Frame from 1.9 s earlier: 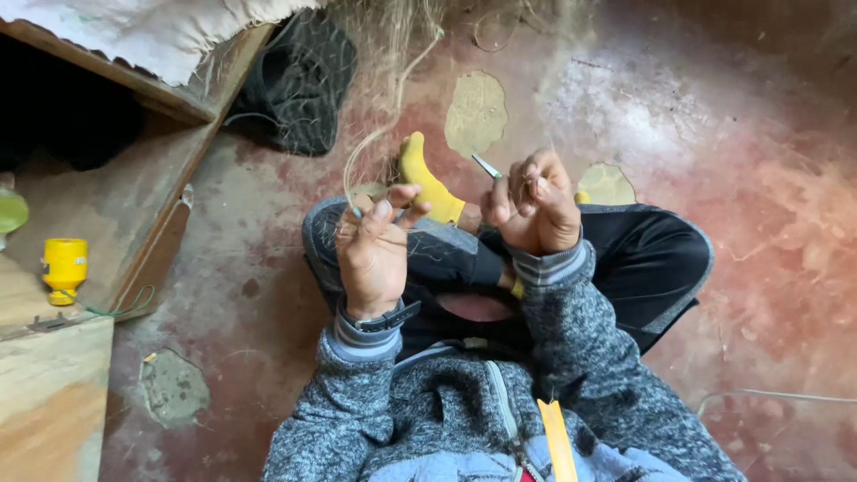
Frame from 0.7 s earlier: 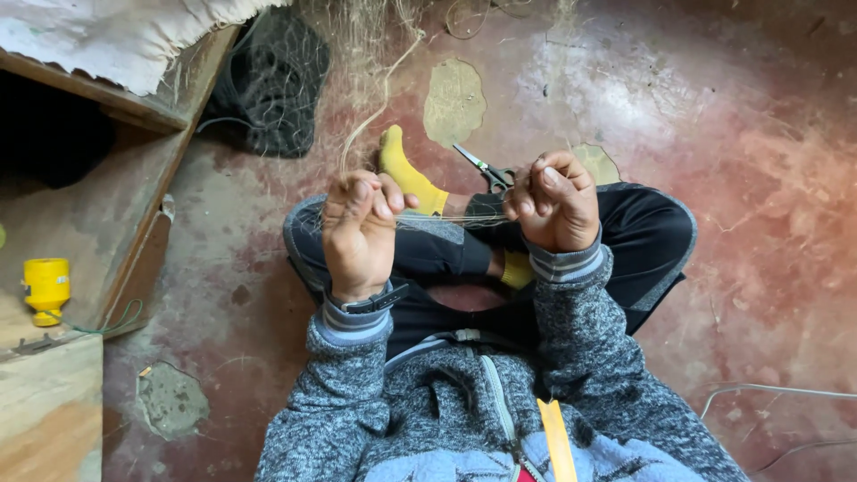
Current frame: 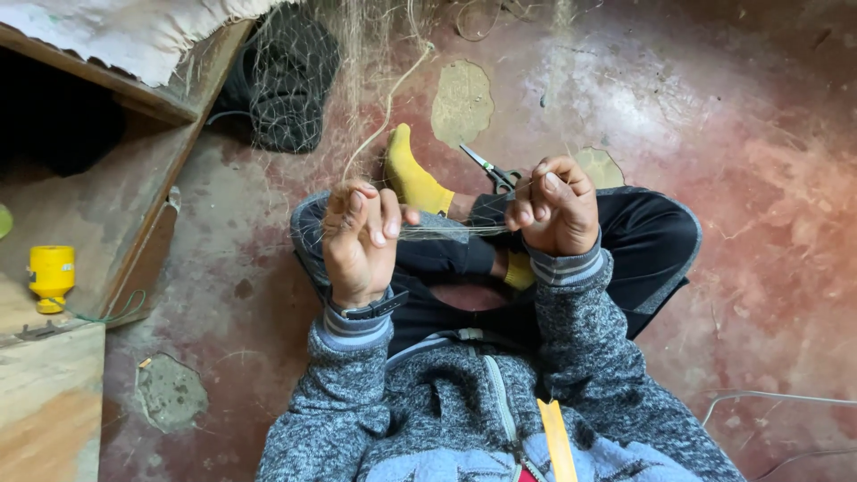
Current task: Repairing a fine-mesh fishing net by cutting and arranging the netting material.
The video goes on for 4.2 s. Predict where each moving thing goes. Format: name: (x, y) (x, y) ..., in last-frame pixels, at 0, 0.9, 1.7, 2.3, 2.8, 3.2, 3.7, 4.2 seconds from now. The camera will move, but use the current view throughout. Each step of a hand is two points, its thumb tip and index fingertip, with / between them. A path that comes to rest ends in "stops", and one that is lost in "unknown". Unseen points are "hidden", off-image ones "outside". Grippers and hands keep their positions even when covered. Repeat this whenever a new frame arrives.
fine-mesh fishing net: (382, 67) (385, 68) (408, 67) (500, 22) outside outside outside outside
left hand: (357, 195)/(371, 192) (326, 228)/(341, 220) (393, 239)/(400, 234) (363, 283)/(372, 271) (185, 172)/(194, 168) (216, 65)/(226, 64) (261, 52)/(273, 54) (207, 50)/(231, 54)
right hand: (546, 182)/(540, 170) (566, 183)/(546, 174) (624, 170)/(606, 195) (605, 116)/(608, 85) (611, 14)/outside (624, 62)/(596, 45) (586, 75)/(579, 56) (644, 42)/(638, 43)

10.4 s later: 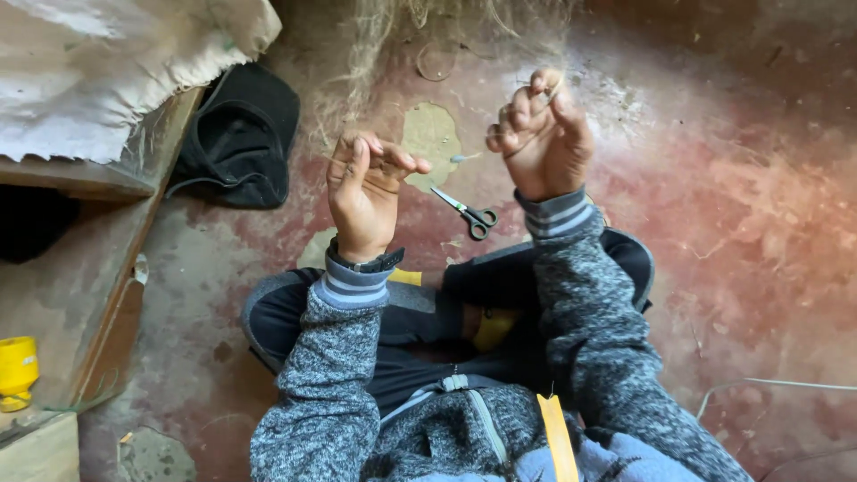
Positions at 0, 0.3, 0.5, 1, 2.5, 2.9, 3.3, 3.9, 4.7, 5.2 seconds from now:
fine-mesh fishing net: (395, 33) (368, 28) (364, 24) outside outside (397, 6) (390, 5) (365, 13) (378, 8) outside
left hand: (361, 144)/(380, 150) (359, 151)/(373, 156) (358, 136)/(366, 127) (246, 128)/(260, 118) (278, 165)/(309, 139) (260, 167)/(292, 146) (249, 165)/(282, 148) (296, 168)/(307, 162) (270, 179)/(280, 180) (245, 157)/(256, 144)
right hand: (551, 100)/(537, 92) (539, 75)/(521, 90) (541, 85)/(533, 68) (579, 58)/(561, 47) (590, 93)/(554, 68) (607, 88)/(571, 68) (609, 85)/(573, 70) (516, 132)/(502, 125) (548, 99)/(539, 95) (556, 106)/(554, 89)

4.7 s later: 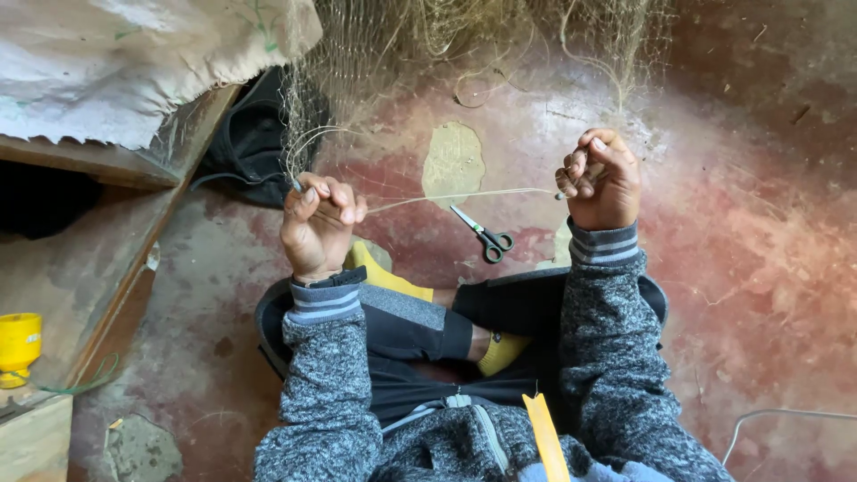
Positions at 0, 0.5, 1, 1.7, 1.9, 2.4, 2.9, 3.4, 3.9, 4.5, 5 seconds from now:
fine-mesh fishing net: (442, 40) (456, 29) (476, 41) (513, 80) (498, 56) (470, 37) (471, 41) (452, 44) (443, 46) (426, 48) (418, 49)
left hand: (314, 193)/(323, 195) (291, 168)/(303, 157) (397, 182)/(435, 171) (197, 312)/(262, 293) (264, 216)/(309, 196) (304, 178)/(341, 166) (295, 196)/(312, 207) (302, 197)/(329, 186) (334, 204)/(349, 203) (344, 208)/(360, 212) (345, 215)/(360, 218)
right hand: (595, 143)/(585, 137) (604, 150)/(603, 134) (483, 185)/(477, 164) outside (776, 137)/(727, 96) (634, 138)/(601, 129) (644, 140)/(622, 143) (656, 139)/(635, 136) (583, 176)/(564, 131) (565, 174)/(555, 172) (559, 151)/(551, 151)

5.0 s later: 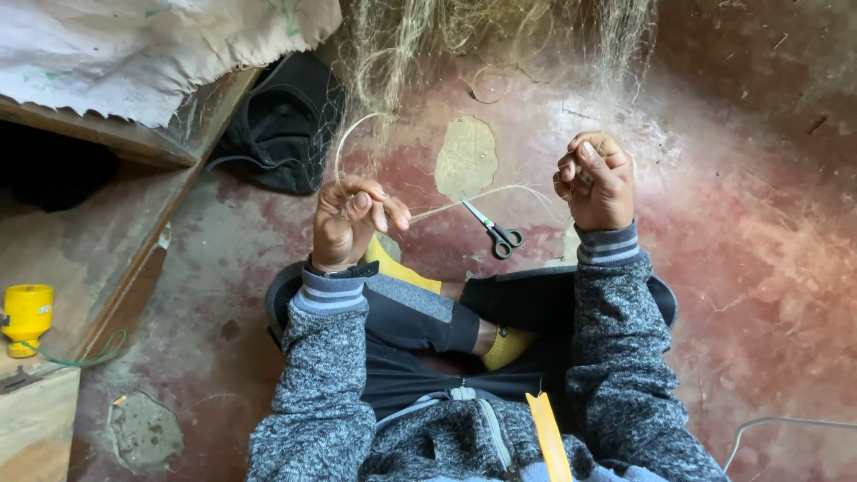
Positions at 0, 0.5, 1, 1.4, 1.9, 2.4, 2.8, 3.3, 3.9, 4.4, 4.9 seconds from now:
fine-mesh fishing net: (449, 33) (450, 31) (465, 31) (472, 31) (479, 29) (492, 24) (504, 26) (503, 27) (510, 38) (498, 36) (475, 37)
left hand: (367, 197)/(381, 201) (361, 201)/(377, 208) (300, 174)/(316, 168) (257, 171)/(296, 155) (273, 148)/(293, 146) (256, 145)/(279, 145) (261, 144)/(279, 141) (248, 148)/(266, 137) (403, 174)/(473, 167) (382, 145)/(394, 147) (360, 144)/(372, 144)
right hand: (582, 145)/(573, 145) (583, 142)/(574, 142) (634, 157)/(613, 157) (638, 152)/(616, 150) (652, 145)/(629, 122) (696, 137)/(700, 100) (706, 143)/(702, 115) (706, 142)/(670, 107) (563, 186)/(535, 170) (622, 146)/(610, 142) (631, 147)/(618, 143)

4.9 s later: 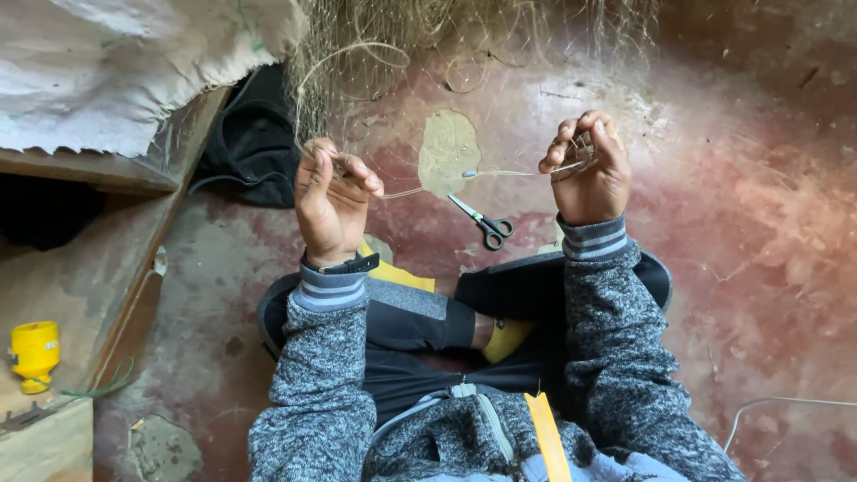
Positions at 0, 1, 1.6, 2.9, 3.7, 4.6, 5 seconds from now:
fine-mesh fishing net: (422, 33) (436, 44) (419, 59) outside outside outside outside
yellow netting needle: (546, 438) (546, 438) (536, 252) (582, 165) (651, 167) (649, 158) (638, 164)
left hand: (320, 155)/(332, 153) (362, 213)/(399, 207) (357, 254)/(399, 252) (345, 197)/(356, 184) (323, 206)/(335, 169) (298, 195)/(307, 199) (314, 203)/(325, 202)
right hand: (599, 127)/(586, 123) (548, 158)/(531, 133) (520, 306)/(507, 302) (548, 189)/(531, 151) (639, 141)/(637, 137) (632, 136)/(625, 130) (612, 146)/(604, 146)

